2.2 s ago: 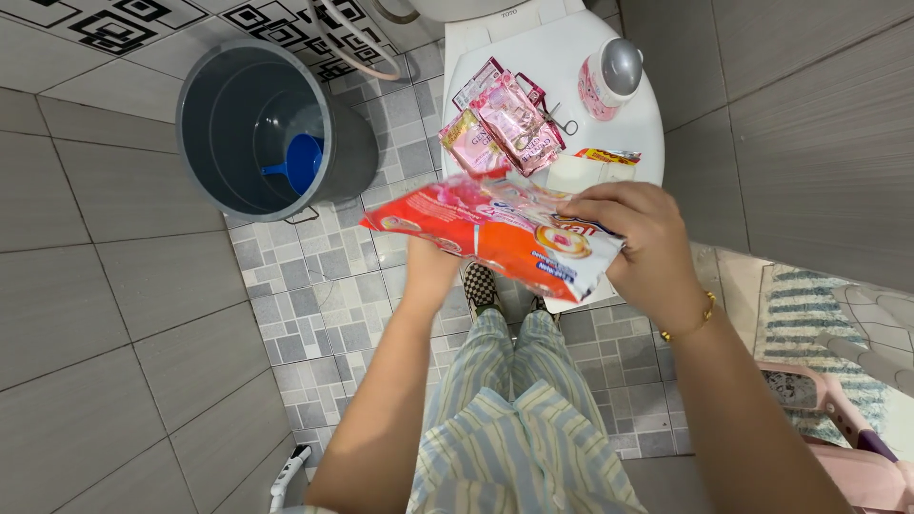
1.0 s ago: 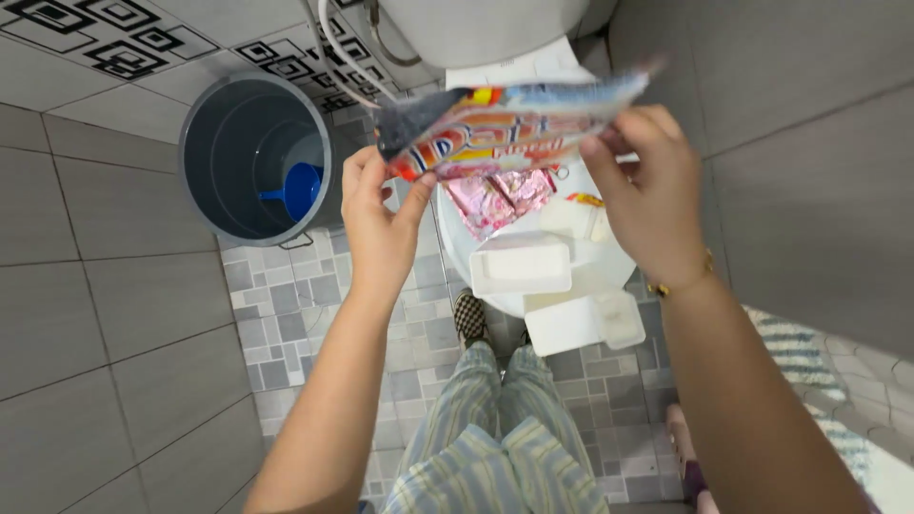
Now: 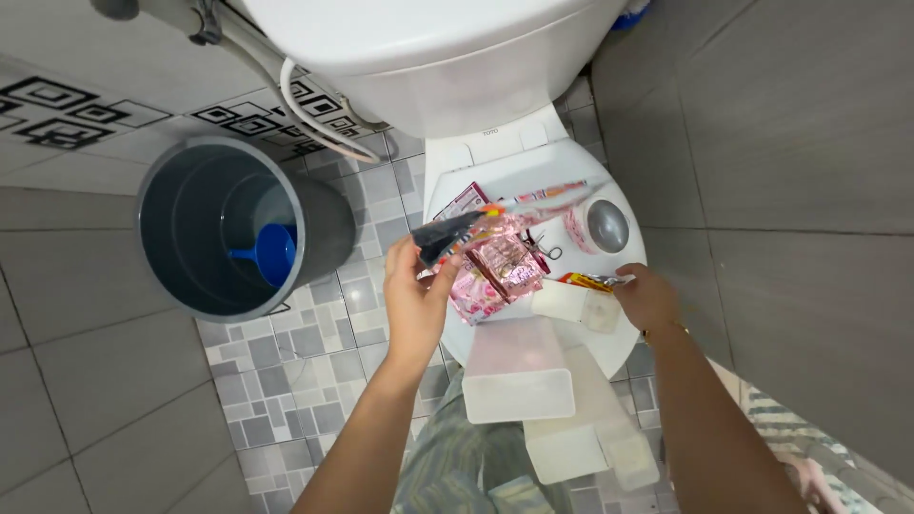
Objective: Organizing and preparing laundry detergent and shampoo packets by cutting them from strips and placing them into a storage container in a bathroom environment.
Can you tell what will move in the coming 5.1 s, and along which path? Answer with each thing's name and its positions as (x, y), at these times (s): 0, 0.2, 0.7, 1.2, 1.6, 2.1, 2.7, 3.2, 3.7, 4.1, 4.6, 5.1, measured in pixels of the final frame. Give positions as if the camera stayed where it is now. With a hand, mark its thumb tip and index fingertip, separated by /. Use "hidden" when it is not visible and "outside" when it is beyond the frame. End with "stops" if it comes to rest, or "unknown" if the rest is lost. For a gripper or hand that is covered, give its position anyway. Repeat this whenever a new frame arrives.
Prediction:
orange Daia detergent bag: (503, 217) (517, 219) (504, 178) (513, 187) (488, 186) (488, 169) (496, 140) (468, 144) stops
yellow-red cut-off wrapper strip: (590, 281) (582, 289) (597, 288) (600, 184) (464, 173) (484, 166) (460, 132) (415, 137) stops
translucent plastic container: (517, 374) (517, 374) (517, 374) (517, 374) (517, 374) (517, 374) (517, 374) (517, 374) (517, 374) (491, 391) (488, 412) (494, 404)
white container lid with clear cap: (576, 306) (576, 306) (576, 306) (576, 306) (576, 306) (576, 306) (576, 306) (576, 306) (557, 304) (594, 360) (499, 397) (505, 391)
left hand: (456, 258)/(435, 229) (459, 255)/(441, 219) (458, 236)/(436, 198) (464, 240)/(448, 200) (463, 234)/(445, 196) (476, 213)/(457, 174) (473, 179)/(436, 146) (441, 296)/(426, 249) (465, 415)/(435, 352) (458, 410)/(450, 373) (467, 386)/(460, 364) (479, 387)/(465, 367)
right hand: (617, 291)/(615, 274) (618, 292)/(615, 285) (629, 292)/(638, 287) (695, 192)/(695, 189) (580, 197)/(565, 196) (541, 179)/(499, 131) (601, 179)/(564, 137) (552, 245)/(542, 236) (592, 334)/(580, 283) (601, 379)/(604, 302) (543, 428)/(518, 370) (556, 418)/(528, 358)

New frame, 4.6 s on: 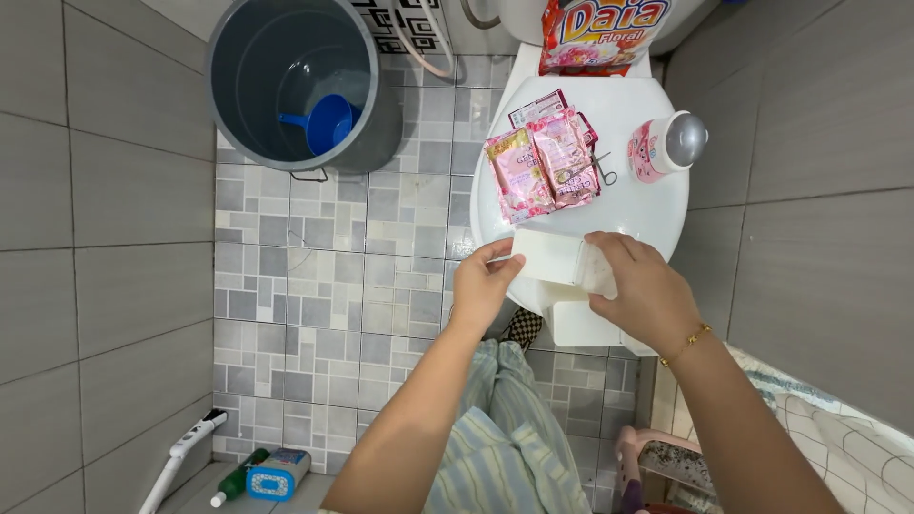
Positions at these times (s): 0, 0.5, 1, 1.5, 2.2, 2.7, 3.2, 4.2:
translucent plastic container: (554, 266) (557, 264) (560, 263) (559, 257) (422, 288) (146, 450) (135, 450) (151, 379)
white container lid with clear cap: (563, 261) (567, 261) (564, 260) (564, 258) (445, 281) (211, 432) (188, 425) (181, 353)
left hand: (521, 259)/(515, 243) (529, 264)/(518, 248) (530, 278)/(536, 234) (543, 286)/(535, 228) (442, 314)/(411, 262) (230, 450)/(192, 433) (196, 444)/(166, 420) (226, 338)/(179, 342)
right hand: (593, 299)/(590, 240) (606, 296)/(596, 239) (595, 291)/(590, 233) (589, 285)/(589, 232) (480, 309)/(467, 235) (244, 426)/(201, 391) (224, 429)/(196, 395) (230, 343)/(227, 323)

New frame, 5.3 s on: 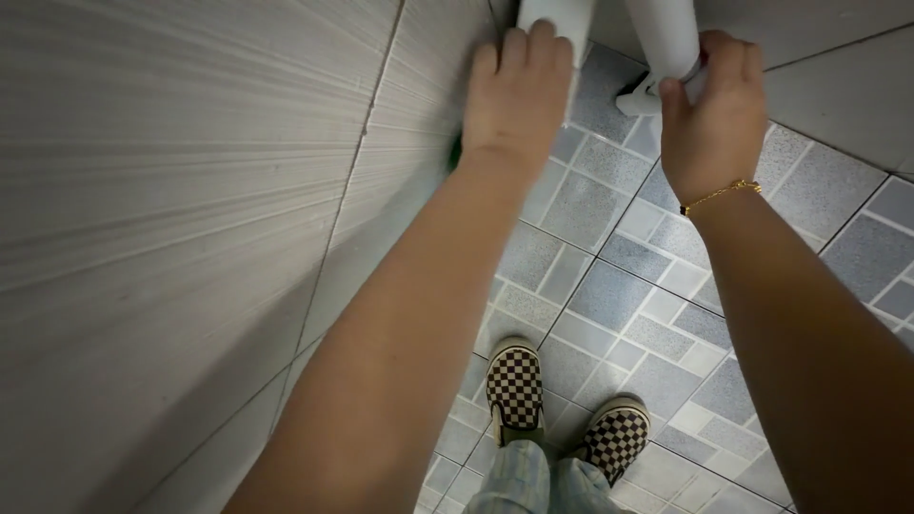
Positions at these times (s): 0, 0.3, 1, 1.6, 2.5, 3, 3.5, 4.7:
translucent plastic container: (557, 36) (558, 23) (228, 13) stops
white container lid with clear cap: (550, 14) (545, 14) outside stops
left hand: (546, 82)/(552, 49) (530, 75)/(537, 47) (574, 53)/(585, 20) outside unknown
right hand: (671, 91)/(701, 49) (670, 90)/(708, 24) (641, 99)/(652, 64) outside unknown

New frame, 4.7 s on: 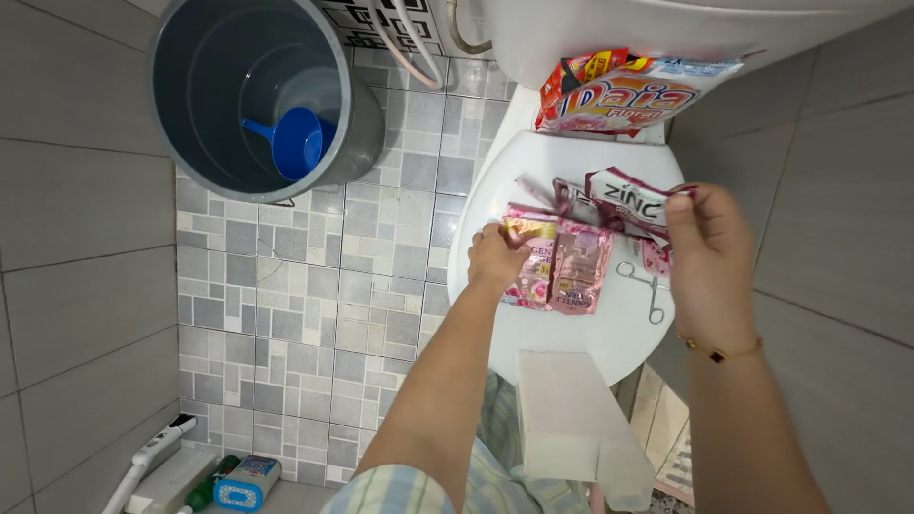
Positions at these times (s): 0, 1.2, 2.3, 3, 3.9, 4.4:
translucent plastic container with lid: (578, 425) (578, 425) (657, 404) hidden hidden hidden
shiny pink sachet strip: (556, 263) (540, 258) (539, 282) stops
maroon and white Zinc sachet strip: (614, 203) (630, 397) stops
white and pink bottle: (656, 257) hidden hidden hidden hidden (686, 392)
left hand: (528, 251)/(503, 233) (541, 269)/(534, 241) (523, 302)/(547, 317) (601, 357)/(589, 329) (597, 332)/(597, 298) (647, 416)/(662, 380)
right hand: (675, 198)/(666, 200) (717, 298)/(714, 278) (634, 331)/(609, 312) (619, 344)/(626, 328) (605, 302)/(618, 292) (668, 399)/(686, 380)

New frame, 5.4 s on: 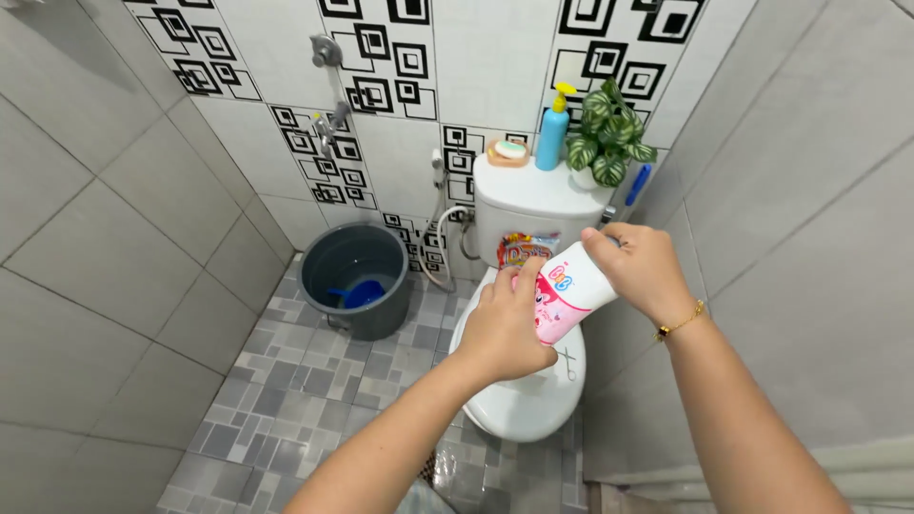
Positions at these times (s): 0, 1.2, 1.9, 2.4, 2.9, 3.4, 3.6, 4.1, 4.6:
white and pink bottle: (568, 291) (474, 258) (471, 256) (465, 260) (450, 261) (462, 256) (465, 270) (502, 255) (513, 258)
silver bottle cap: (611, 246) hidden (521, 209) (513, 219) (496, 215) (511, 205) (517, 237) (568, 247) (577, 252)
left hand: (546, 354)/(536, 258) (495, 264)/(475, 236) (490, 262)/(515, 241) (482, 261)/(510, 256) (465, 237)/(519, 251) (489, 227)/(526, 253) (492, 248)/(529, 279) (498, 276)/(548, 271) (508, 276)/(555, 280)
right hand: (587, 233)/(596, 245) (490, 185)/(508, 205) (518, 188)/(522, 204) (516, 193)/(513, 204) (500, 186)/(498, 200) (485, 239)/(492, 211) (495, 282)/(497, 226) (543, 278)/(560, 233) (558, 280)/(569, 239)

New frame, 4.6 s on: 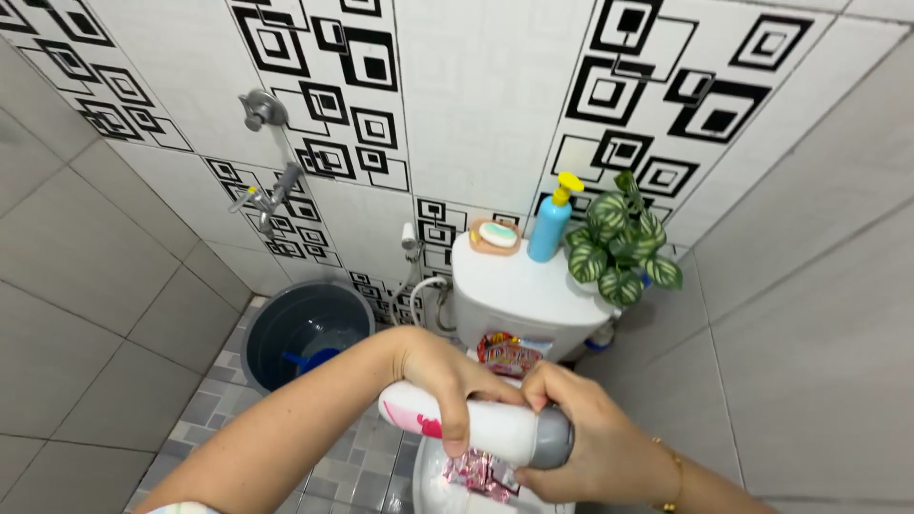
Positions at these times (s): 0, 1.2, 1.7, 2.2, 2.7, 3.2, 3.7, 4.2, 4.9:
white and pink bottle: (461, 421) (432, 321) (442, 330) (392, 366) (321, 383) (338, 409) (377, 445) (352, 455) (451, 404)
silver bottle cap: (551, 437) hidden hidden hidden hidden hidden hidden (384, 450) (513, 426)
left hand: (450, 456)/(520, 440) (438, 326)/(431, 309) (460, 340)/(448, 323) (412, 374)/(397, 356) (337, 394)/(309, 375) (342, 421)/(332, 398) (362, 450)/(356, 444) (353, 461)/(346, 455) (445, 417)/(441, 393)
right hand: (520, 479)/(541, 414) (436, 304)/(453, 314) (493, 312)/(507, 327) (519, 364)/(522, 373) (424, 350)/(429, 356) (372, 411)/(378, 403) (381, 422)/(384, 407) (373, 449)/(393, 438) (506, 428)/(520, 417)

